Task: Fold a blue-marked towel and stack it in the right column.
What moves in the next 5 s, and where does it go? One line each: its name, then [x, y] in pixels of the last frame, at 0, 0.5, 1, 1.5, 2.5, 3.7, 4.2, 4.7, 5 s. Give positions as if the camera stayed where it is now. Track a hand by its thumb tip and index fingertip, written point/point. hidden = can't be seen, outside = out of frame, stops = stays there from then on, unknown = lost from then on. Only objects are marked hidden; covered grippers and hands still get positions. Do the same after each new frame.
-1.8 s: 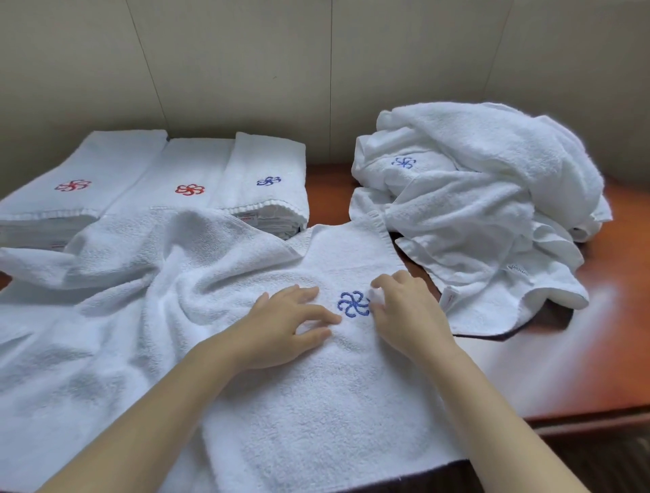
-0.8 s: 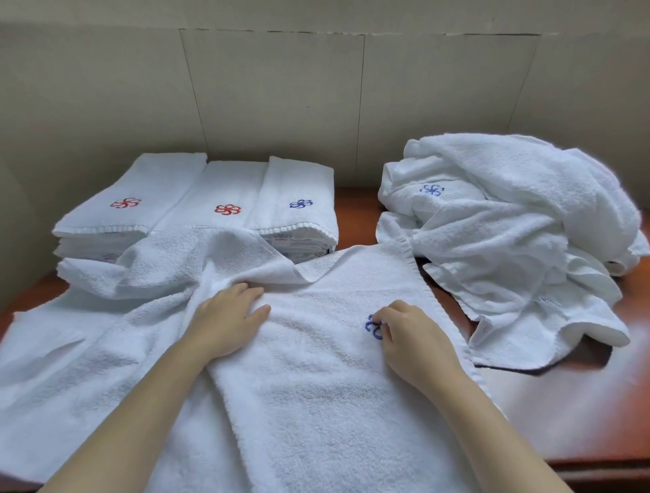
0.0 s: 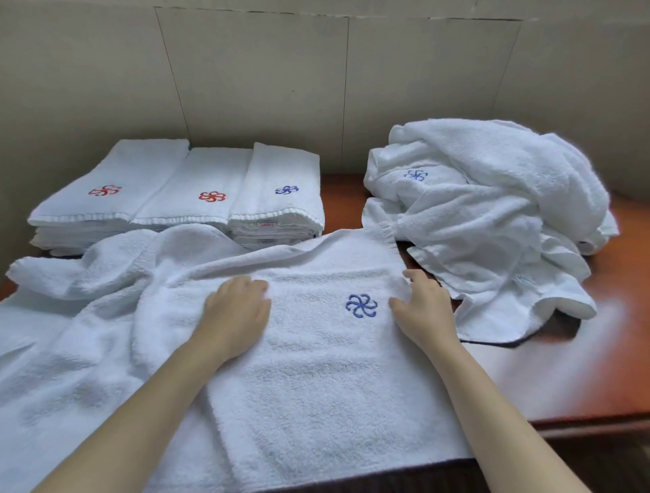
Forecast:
white towel with blue flower emblem: [234, 366] [219, 327] [231, 368] [239, 368] [251, 354] [247, 334] [256, 329] [251, 333] [239, 336]
left hand: [266, 292]/[265, 276] [330, 324]/[338, 321] [283, 280]/[286, 284] [266, 254]/[284, 271] [121, 295]/[134, 262] [50, 295]/[53, 273] [60, 302]/[16, 269] [66, 314]/[99, 295] [5, 332]/outside
right hand: [395, 298]/[405, 271] [342, 350]/[308, 304] [319, 376]/[280, 349] [323, 358]/[292, 339] [333, 279]/[327, 261] [361, 271]/[357, 261] [358, 287]/[355, 275] [328, 285]/[326, 288] [295, 292]/[319, 303]

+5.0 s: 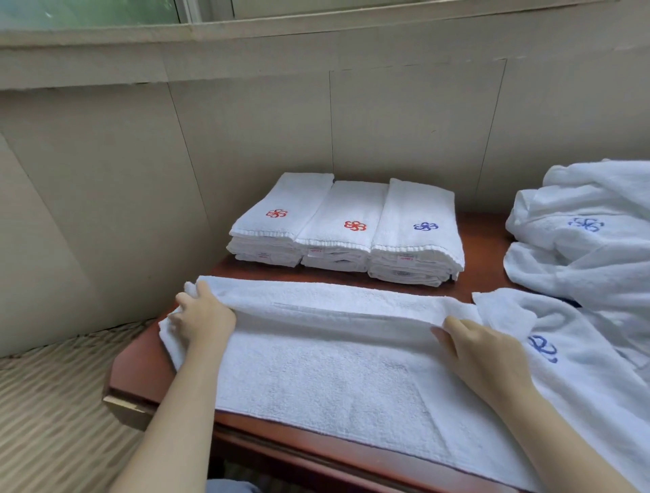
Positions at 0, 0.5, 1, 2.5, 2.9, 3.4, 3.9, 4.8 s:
white towel with blue flower emblem: [376, 361] [387, 374] [387, 367] [391, 369] [391, 372] [383, 365] [380, 364] [373, 368]
left hand: [211, 312]/[201, 290] [222, 315]/[240, 294] [219, 308]/[219, 296] [339, 301]/[322, 286] [422, 315]/[411, 292] [396, 310]/[387, 287] stops
right hand: [436, 331]/[463, 349] [479, 350]/[478, 328] [565, 348]/[596, 311] [606, 370]/[642, 328] [598, 359]/[610, 303] [622, 361]/[609, 335] [586, 308]/[619, 315] [584, 320]/[597, 326]

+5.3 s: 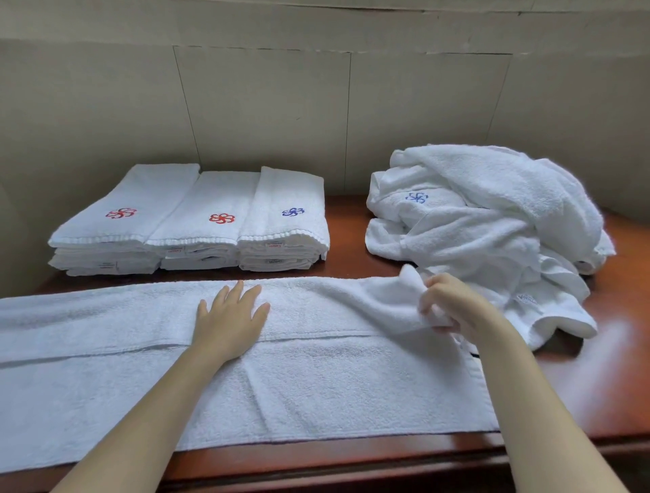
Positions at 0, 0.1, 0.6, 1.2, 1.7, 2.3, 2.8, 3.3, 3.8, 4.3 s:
white towel with blue flower emblem: [244, 364] [244, 365] [247, 364] [246, 364] [247, 366] [245, 365] [243, 361] [243, 360] [245, 356] [232, 357]
left hand: [265, 301]/[258, 281] [265, 301]/[258, 281] [264, 301]/[258, 281] [263, 302]/[258, 281] [265, 302]/[261, 282] [265, 304]/[261, 283] [258, 302]/[255, 282] [258, 303]/[255, 283] [229, 308]/[224, 287] [141, 319]/[124, 303]
right hand: [419, 311]/[410, 289] [410, 305]/[424, 284] [411, 269]/[408, 268] [424, 274]/[420, 271] [435, 264]/[441, 278] [442, 292]/[447, 294] [417, 309]/[437, 316] [449, 305]/[441, 300] [445, 302]/[445, 280] [285, 314]/[286, 297]

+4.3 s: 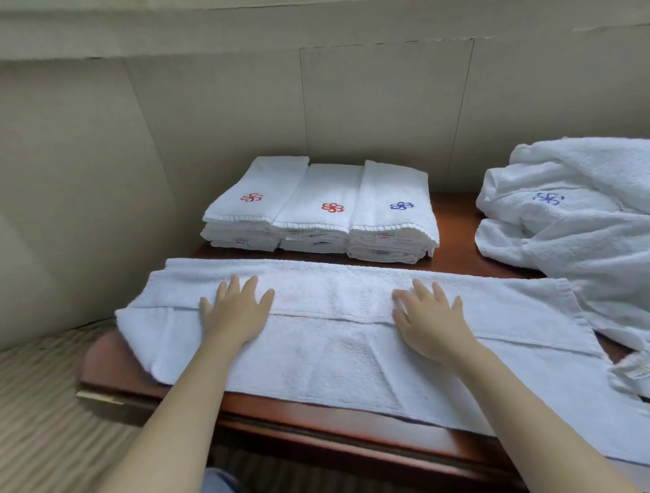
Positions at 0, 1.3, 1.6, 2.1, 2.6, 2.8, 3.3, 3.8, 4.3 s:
white towel with blue flower emblem: [340, 335] [314, 329] [315, 328] [313, 334] [340, 320] [339, 302] [332, 295] [334, 293] [362, 300]
left hand: [269, 289]/[254, 273] [163, 263]/[152, 244] [158, 264]/[150, 266] [283, 383]/[292, 336] [214, 337]/[248, 311] [161, 292]/[177, 284] [167, 270]/[144, 258] [175, 265]/[158, 261] [360, 286]/[360, 279]
right hand: [396, 305]/[393, 288] [328, 302]/[337, 302] [331, 302]/[337, 301] [324, 352]/[321, 319] [368, 367]/[343, 339] [401, 294]/[392, 286] [399, 272]/[407, 283] [400, 274]/[412, 276] [479, 301]/[466, 295]

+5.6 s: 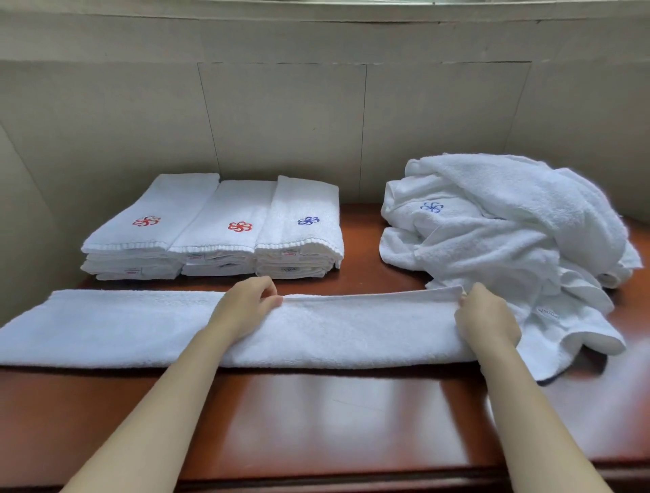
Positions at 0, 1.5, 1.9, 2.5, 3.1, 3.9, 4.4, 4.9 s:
white towel with blue flower emblem: [264, 330] [252, 327] [256, 324] [252, 324] [250, 322] [314, 323] [348, 324] [305, 318]
left hand: [280, 296]/[273, 301] [185, 298]/[202, 290] [194, 288]/[198, 288] [8, 347]/outside [112, 284]/[69, 262] [227, 288]/[221, 305] [279, 301]/[271, 294] [224, 303]/[210, 308]
right hand: [470, 302]/[473, 304] [317, 306]/[310, 296] [320, 305]/[314, 299] [252, 321]/[250, 301] [252, 318]/[248, 312] [372, 302]/[365, 299] [430, 315]/[428, 320] [395, 311]/[393, 312]

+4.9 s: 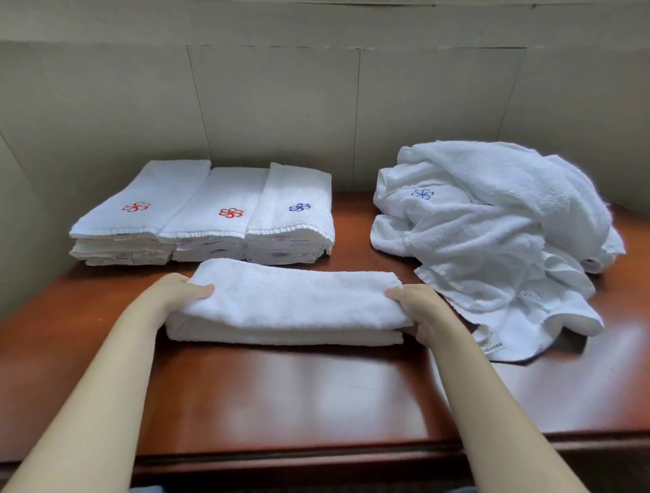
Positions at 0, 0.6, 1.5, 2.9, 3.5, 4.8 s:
white towel with blue flower emblem: [295, 303] [281, 305] [286, 240] [332, 340] [338, 346] [248, 202]
left hand: [214, 288]/[200, 293] [191, 293]/[199, 300] [248, 126]/[272, 133] [298, 289]/[288, 311] [322, 309]/[307, 316] [219, 149]/[215, 124]
right hand: [383, 295]/[381, 296] [354, 296]/[348, 287] [329, 158]/[312, 159] [378, 268]/[378, 284] [357, 277]/[382, 260] [271, 134]/[246, 94]

